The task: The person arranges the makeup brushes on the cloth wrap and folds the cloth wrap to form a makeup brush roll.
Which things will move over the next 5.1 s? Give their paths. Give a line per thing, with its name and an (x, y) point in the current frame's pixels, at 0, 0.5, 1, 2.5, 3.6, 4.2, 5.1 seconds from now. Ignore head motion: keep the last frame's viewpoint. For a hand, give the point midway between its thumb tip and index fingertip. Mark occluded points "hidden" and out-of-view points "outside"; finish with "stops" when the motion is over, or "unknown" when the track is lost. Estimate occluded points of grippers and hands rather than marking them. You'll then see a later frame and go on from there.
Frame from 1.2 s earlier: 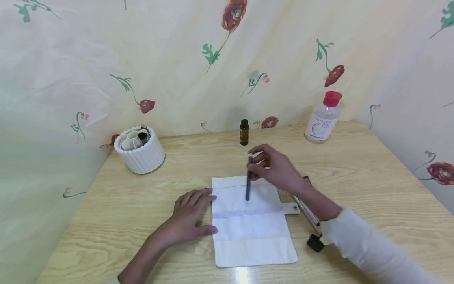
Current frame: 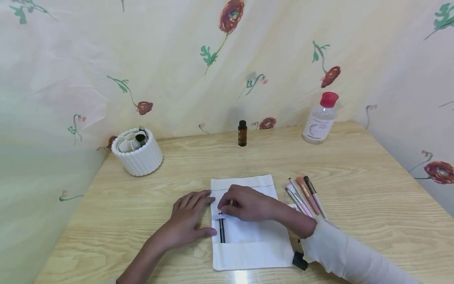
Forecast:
silver makeup brush with dark head: (317, 200) (317, 200) (320, 201) (238, 214) (239, 221) stops
coral and rose-gold makeup brush: (309, 196) (309, 196) (309, 196) (309, 196) (309, 196) (308, 185) (248, 196)
right hand: (230, 209) (299, 172) (315, 177) (242, 193) (305, 175) (307, 167) (254, 182)

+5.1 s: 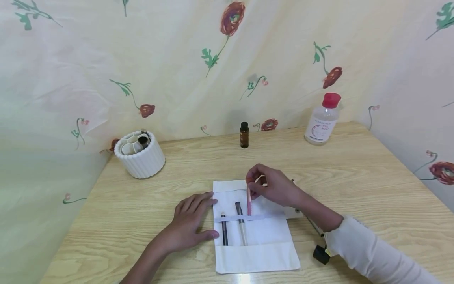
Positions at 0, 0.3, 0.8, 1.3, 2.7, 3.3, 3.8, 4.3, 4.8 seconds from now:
coral and rose-gold makeup brush: (250, 197) (251, 224) stops
thin white makeup brush: (293, 181) (293, 181) (293, 181) (293, 181) (268, 165) (261, 214) (264, 223) stops
light pink makeup brush: (311, 215) (311, 215) (311, 215) (311, 215) (311, 215) (311, 215) (311, 215) (311, 215) (311, 204)
right hand: (256, 183) (256, 203) (262, 199) (304, 183) (276, 156) (264, 190) (267, 203) (298, 185) (305, 190)

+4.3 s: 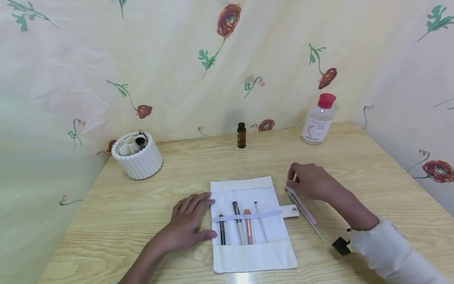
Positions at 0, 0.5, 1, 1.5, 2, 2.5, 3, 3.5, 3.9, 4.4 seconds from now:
light pink makeup brush: (303, 206) (307, 202) (280, 178) (264, 198) (268, 221) (257, 182) stops
slim gray makeup brush: (305, 215) (305, 215) (305, 215) (305, 215) (305, 215) (305, 215) (313, 213) (285, 185) (275, 191) (278, 221)
right hand: (295, 184) (302, 189) (285, 163) (270, 185) (270, 202) (290, 187) (298, 197) (288, 160) (279, 170) (280, 202)

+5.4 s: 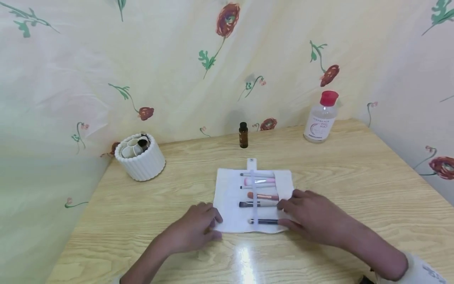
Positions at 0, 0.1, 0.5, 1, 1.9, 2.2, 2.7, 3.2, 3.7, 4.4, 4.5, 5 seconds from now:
white cloth brush wrap: (253, 200) (253, 201) (252, 198) (253, 198) (253, 195) (253, 192) (253, 192) (254, 190) (255, 185) stops
left hand: (228, 229) (233, 236) (232, 221) (235, 223) (236, 217) (234, 208) (236, 207) (232, 198) (238, 187) (240, 191) stops
right hand: (285, 219) (292, 219) (296, 215) (293, 213) (297, 207) (298, 204) (299, 196) (295, 193) (294, 185) (262, 164) (258, 163) (256, 172)

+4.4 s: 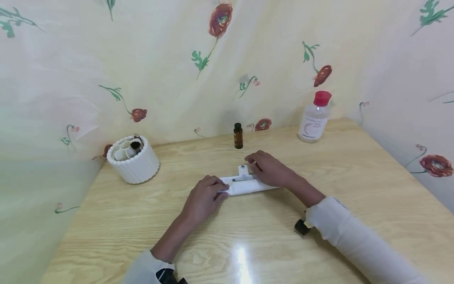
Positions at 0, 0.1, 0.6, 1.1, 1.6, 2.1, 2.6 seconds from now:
left hand: (235, 192) (235, 191) (236, 191) (235, 191) (234, 188) (233, 182) (231, 183)
right hand: (257, 164) (253, 163) (251, 173) (252, 185) (256, 179) (270, 177) (276, 178)

